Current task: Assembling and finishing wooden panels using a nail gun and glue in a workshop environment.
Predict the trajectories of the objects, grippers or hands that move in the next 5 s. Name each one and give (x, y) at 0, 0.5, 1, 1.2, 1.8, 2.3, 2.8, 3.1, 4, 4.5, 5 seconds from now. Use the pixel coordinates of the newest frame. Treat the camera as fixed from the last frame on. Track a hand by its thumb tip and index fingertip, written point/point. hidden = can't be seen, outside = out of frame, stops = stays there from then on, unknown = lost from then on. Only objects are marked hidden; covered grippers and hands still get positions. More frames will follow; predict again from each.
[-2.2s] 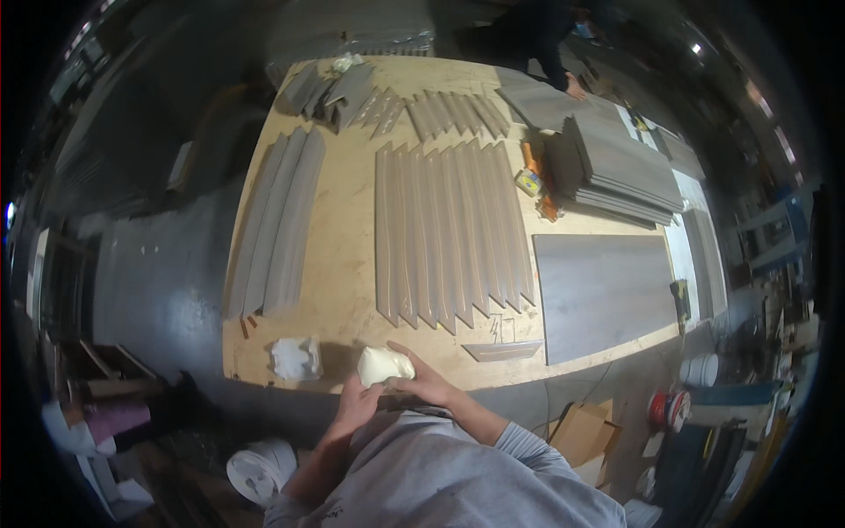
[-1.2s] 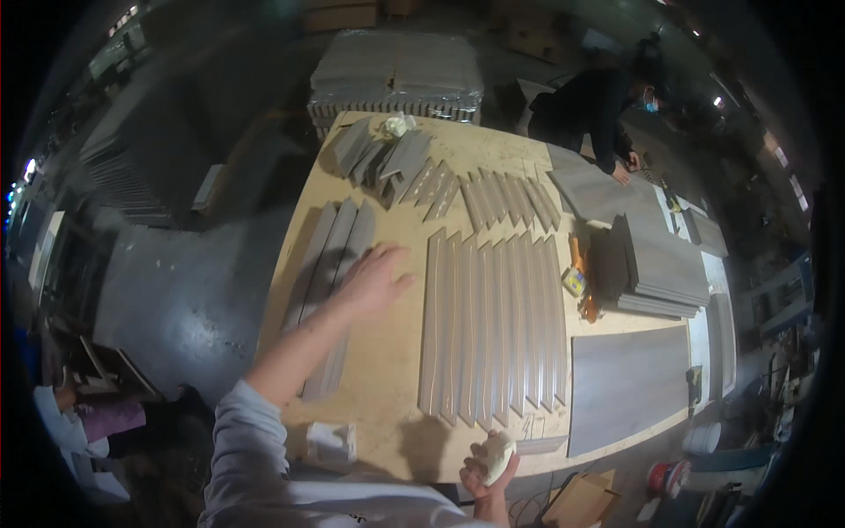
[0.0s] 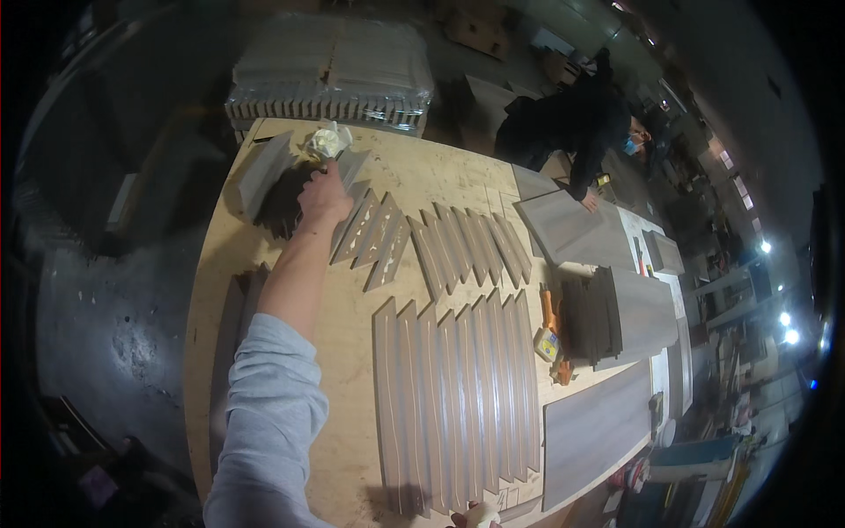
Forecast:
cream-colored glue bag: (482, 516) (485, 514) outside outside outside outside (546, 526) (545, 525) outside outside outside
bundle of short gray mitered wood strips: (341, 174) (326, 153) (371, 402) (334, 471) (320, 492) (327, 491) (338, 500) stops
short mitered wood strip with glue dabs: (388, 252) (388, 252) (388, 252) (388, 252) (388, 252) (388, 252) (388, 252) (393, 247) outside outside outside
left hand: (345, 201)/(328, 163) (319, 186)/(312, 138) (378, 417)/(336, 362) (352, 481)/(309, 449) (306, 486)/(282, 465) (343, 493)/(335, 475) (382, 336)/(366, 318) (392, 278)/(368, 262) outside outside/(482, 524) (408, 497)/(405, 485)
right hand: (497, 517)/(459, 512) (503, 514)/(472, 500) outside/(481, 514) outside outside outside (560, 522)/(548, 507) (561, 521)/(547, 502) outside outside outside

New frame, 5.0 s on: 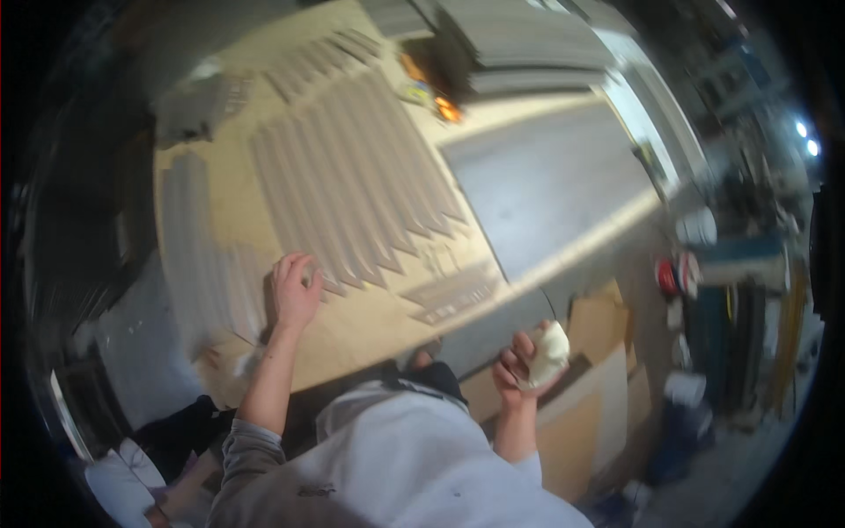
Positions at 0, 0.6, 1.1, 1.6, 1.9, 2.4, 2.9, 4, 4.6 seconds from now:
cream-colored glue bag: (548, 354) (454, 273) (452, 268) (451, 265) (453, 261) (458, 282) (520, 351) (545, 388) (517, 395)
short mitered wood strip with glue dabs: (253, 92) (253, 92) (261, 85) (259, 92) (254, 95) (270, 151) (389, 341) (389, 355) (389, 355)
short mitered wood strip with glue dabs: (241, 97) (241, 97) (247, 88) (252, 95) (247, 95) (267, 149) (380, 334) (353, 335) (358, 340)
left hand: (320, 272)/(313, 259) (270, 116)/(253, 108) (275, 102)/(249, 99) (268, 117)/(244, 109) (264, 117)/(251, 114) (284, 193)/(280, 182) (405, 369)/(379, 343) (358, 339)/(343, 328) (360, 338)/(343, 320)
right hand: (571, 362)/(548, 324) (479, 273)/(450, 243) (469, 259)/(451, 245) (470, 261)/(448, 243) (468, 254)/(448, 240) (484, 276)/(448, 251) (543, 344)/(508, 321) (564, 383)/(535, 361) (541, 393)/(510, 364)

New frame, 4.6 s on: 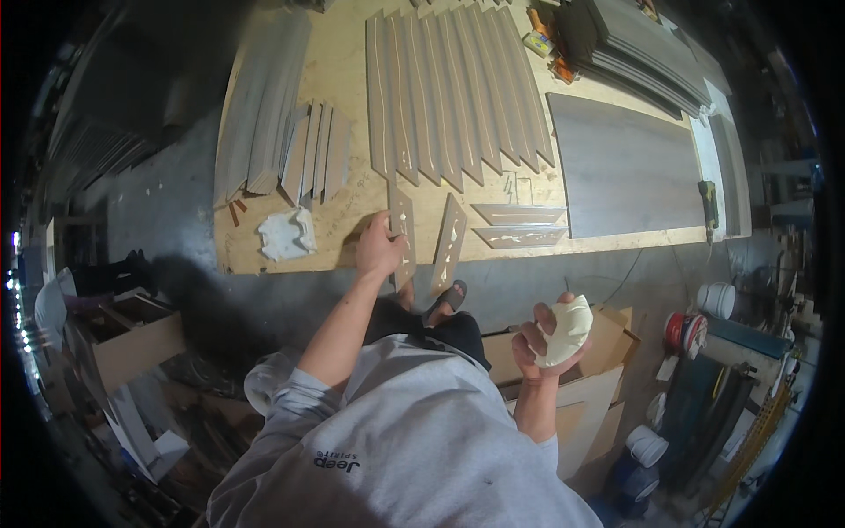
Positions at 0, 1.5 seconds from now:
cream-colored glue bag: (566, 331) (441, 204)
short mitered wood strip with glue dabs: (401, 238) (410, 216)
left hand: (402, 239)/(389, 215) (398, 203)/(391, 211)
right hand: (590, 335)/(569, 294) (422, 201)/(439, 200)

